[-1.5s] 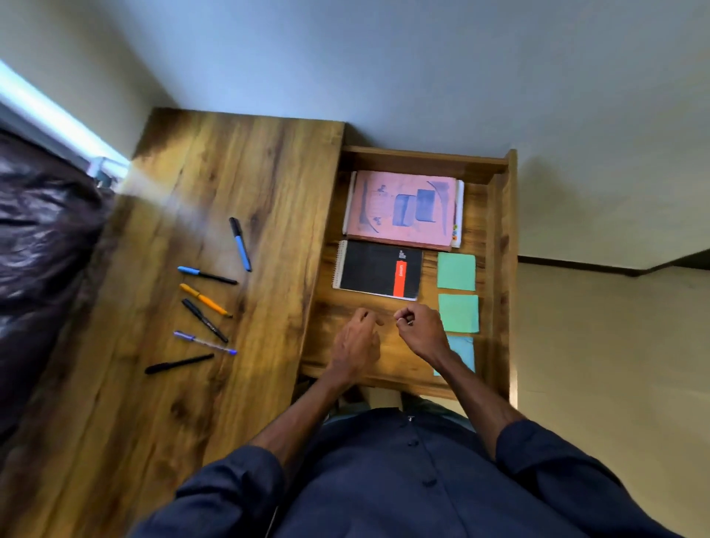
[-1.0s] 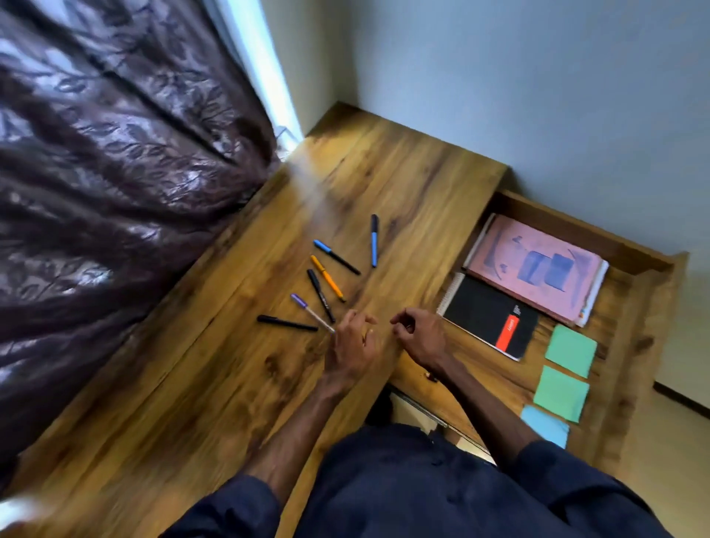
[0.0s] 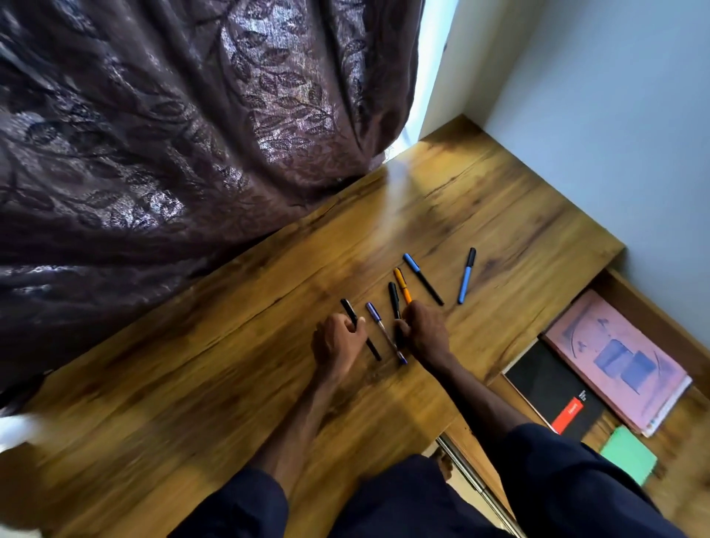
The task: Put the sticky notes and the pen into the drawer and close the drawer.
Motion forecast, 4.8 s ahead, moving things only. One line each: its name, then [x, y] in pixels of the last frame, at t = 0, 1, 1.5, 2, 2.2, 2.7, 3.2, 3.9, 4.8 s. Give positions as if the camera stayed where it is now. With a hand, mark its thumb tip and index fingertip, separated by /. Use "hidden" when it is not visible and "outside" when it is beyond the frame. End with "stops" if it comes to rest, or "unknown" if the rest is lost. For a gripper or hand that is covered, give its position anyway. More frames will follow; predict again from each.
plain black pen: [362, 329] [526, 413] [513, 455] [520, 454] [525, 464] [512, 445] [505, 446] hidden [491, 451]
black pen with white lettering: [397, 313] [535, 415] [535, 458] [521, 455] [520, 439] [499, 416] [495, 427] [484, 430] [493, 444]
left hand: [362, 318]/[354, 332] [536, 412]/[523, 411] [527, 460]/[500, 439] [523, 446]/[511, 445] [543, 427]/[534, 436] [534, 406]/[522, 405] [529, 418]/[522, 416] [512, 421]/[501, 415] [500, 427]/[494, 423]
right hand: [398, 320]/[407, 320] [545, 430]/[546, 420] [555, 472]/[548, 462] [546, 470]/[538, 461] [543, 455]/[536, 444] [507, 451]/[511, 449] [512, 452]/[509, 452] [525, 438]/[516, 440] [519, 461]/[519, 455]

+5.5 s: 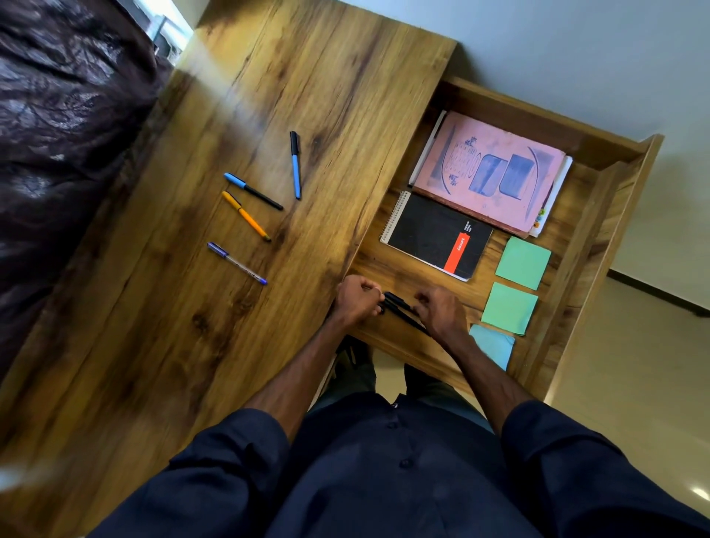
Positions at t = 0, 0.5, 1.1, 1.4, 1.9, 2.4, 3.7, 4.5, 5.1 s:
orange pen: [246, 215] [246, 215] [245, 216] [248, 217] [276, 202] [359, 204] [388, 282] [398, 271] [427, 290]
black pen with blue cap: [254, 192] [254, 192] [250, 191] [259, 193] [289, 185] [371, 215] [417, 300] stops
left hand: [379, 292]/[377, 289] [319, 257]/[325, 256] [240, 205]/[229, 214] [244, 210]/[238, 219] [276, 196]/[272, 204] [361, 196]/[357, 200] [398, 283]/[386, 282] [407, 273]/[399, 279] [390, 284]/[389, 284]
right hand: [414, 304]/[416, 296] [344, 241]/[348, 243] [258, 195]/[262, 191] [268, 200]/[269, 192] [297, 201]/[294, 191] [376, 239]/[376, 228] [421, 303]/[416, 300] [410, 278]/[407, 270] [437, 299]/[435, 294]

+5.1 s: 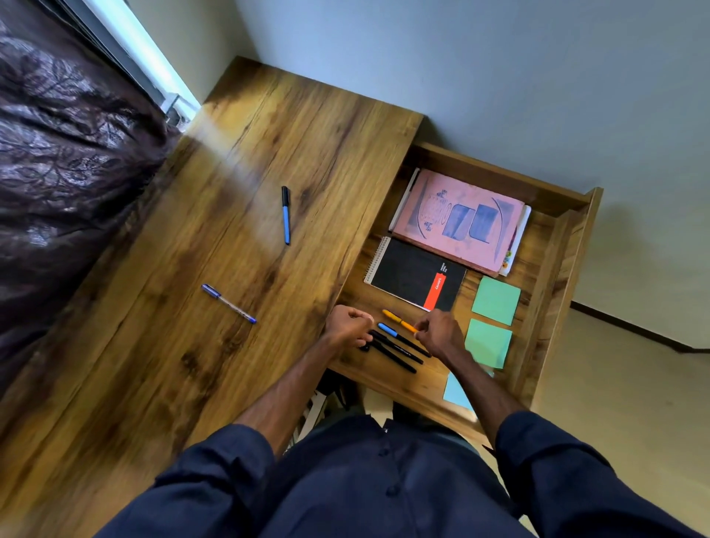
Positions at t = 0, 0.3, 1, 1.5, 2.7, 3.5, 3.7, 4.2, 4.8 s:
blue pen with black cap: [286, 215] [286, 215] [286, 215] [286, 215] [320, 286] [421, 320] [418, 324] [419, 324] [424, 328]
clear pen with purple-blue cap: [229, 304] [229, 304] [229, 304] [229, 304] [295, 256] [369, 292] [372, 302] [373, 312] [402, 303]
left hand: [372, 321]/[371, 320] [369, 325]/[368, 323] [351, 300]/[352, 299] [265, 268]/[265, 271] [295, 257]/[295, 265] [370, 293]/[368, 296] [373, 301]/[373, 308] [375, 311]/[375, 315] [403, 306]/[403, 310]
right hand: [417, 334]/[416, 330] [424, 337]/[422, 341] [368, 292]/[371, 289] [290, 257]/[295, 252] [323, 294]/[322, 283] [424, 325]/[425, 324] [421, 328]/[420, 328] [423, 329]/[422, 328] [409, 299]/[405, 296]

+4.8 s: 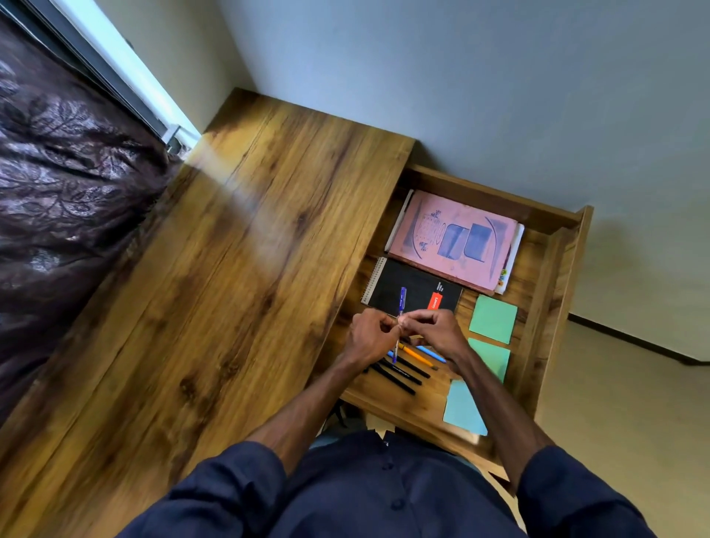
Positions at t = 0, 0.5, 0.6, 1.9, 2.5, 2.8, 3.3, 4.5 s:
clear pen with purple-blue cap: [398, 324] [421, 332] stops
wooden drawer: [455, 313] [455, 313] [455, 313] [455, 313] [455, 313] [455, 313] [455, 313] [466, 323]
left hand: [399, 328]/[399, 332] [382, 341]/[383, 342] [380, 342]/[381, 342] [381, 329]/[386, 331] [400, 342]/[403, 342] [406, 352]/[408, 352] [503, 410]/[504, 414] [529, 344]/[559, 343]
right hand: [404, 321]/[400, 319] [423, 334]/[423, 334] [423, 335]/[423, 336] [415, 324]/[412, 325] [427, 344]/[427, 347] [430, 351]/[430, 351] [519, 395]/[513, 394] [569, 285]/[542, 310]

